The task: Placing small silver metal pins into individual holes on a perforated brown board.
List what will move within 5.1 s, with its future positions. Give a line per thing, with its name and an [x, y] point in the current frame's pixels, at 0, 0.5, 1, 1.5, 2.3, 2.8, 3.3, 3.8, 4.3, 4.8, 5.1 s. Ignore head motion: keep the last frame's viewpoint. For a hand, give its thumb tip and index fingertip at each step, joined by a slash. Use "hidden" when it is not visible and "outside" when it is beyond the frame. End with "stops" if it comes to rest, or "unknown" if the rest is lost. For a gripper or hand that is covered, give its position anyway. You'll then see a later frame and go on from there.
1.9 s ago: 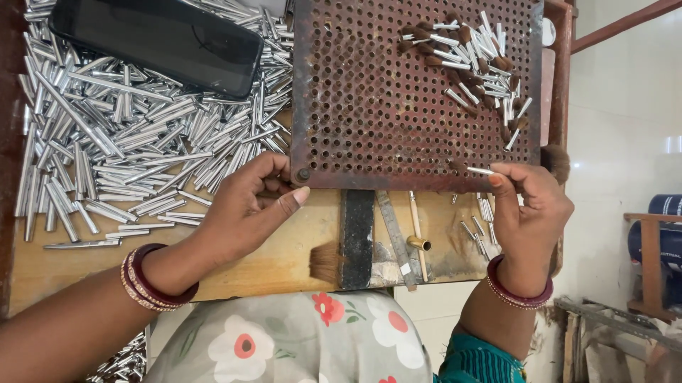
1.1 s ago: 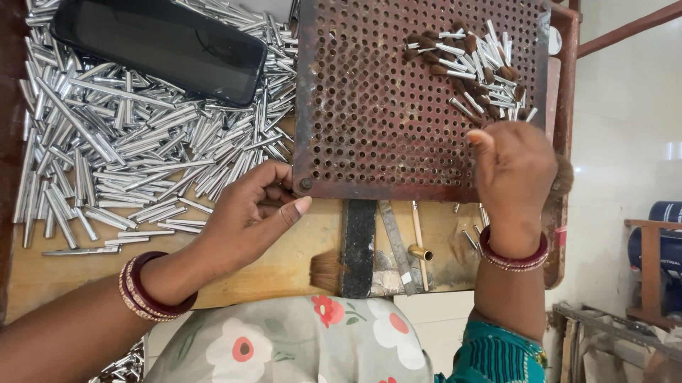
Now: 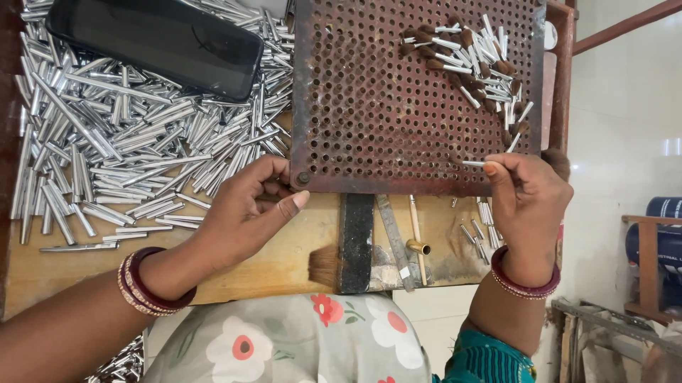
silver pin with brown bristles: [468, 96] [469, 97] [476, 147] [463, 151] hidden hidden hidden hidden hidden hidden hidden
silver pin with brown bristles: hidden hidden hidden hidden [448, 90] [449, 100] [449, 100] [482, 115] [466, 131] [456, 126] hidden
right hand: [490, 160]/[498, 157] [474, 109]/[482, 106] [497, 145]/[500, 147] [472, 141]/[491, 153] [455, 106]/[467, 101] [488, 138]/[495, 135] [448, 119]/[478, 125] [497, 115]/[506, 118] [487, 127]/[493, 126] [457, 101]/[492, 129] [452, 100]/[482, 125]

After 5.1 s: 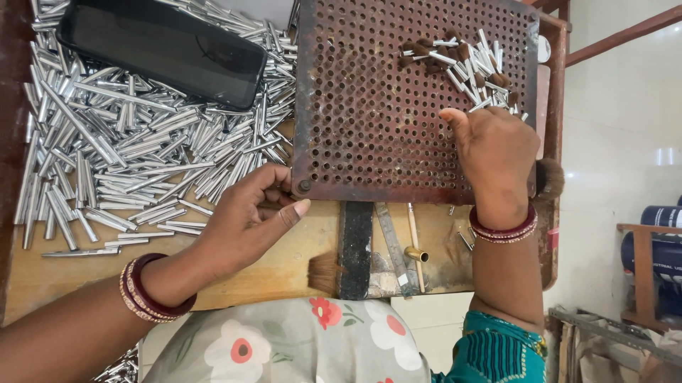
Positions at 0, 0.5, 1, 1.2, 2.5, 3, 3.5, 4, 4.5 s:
silver pin with brown bristles: hidden [513, 154] [503, 141] [499, 136] [406, 134] hidden hidden hidden hidden
silver pin with brown bristles: hidden hidden hidden hidden hidden hidden hidden [429, 117] [414, 137]
right hand: [448, 111]/[477, 135] [523, 149]/[532, 146] [502, 129]/[513, 126] [502, 141]/[522, 125] [425, 129]/[433, 124] [401, 101]/[420, 99] [429, 99]/[437, 88] [441, 125]/[442, 107] [430, 131]/[440, 129]

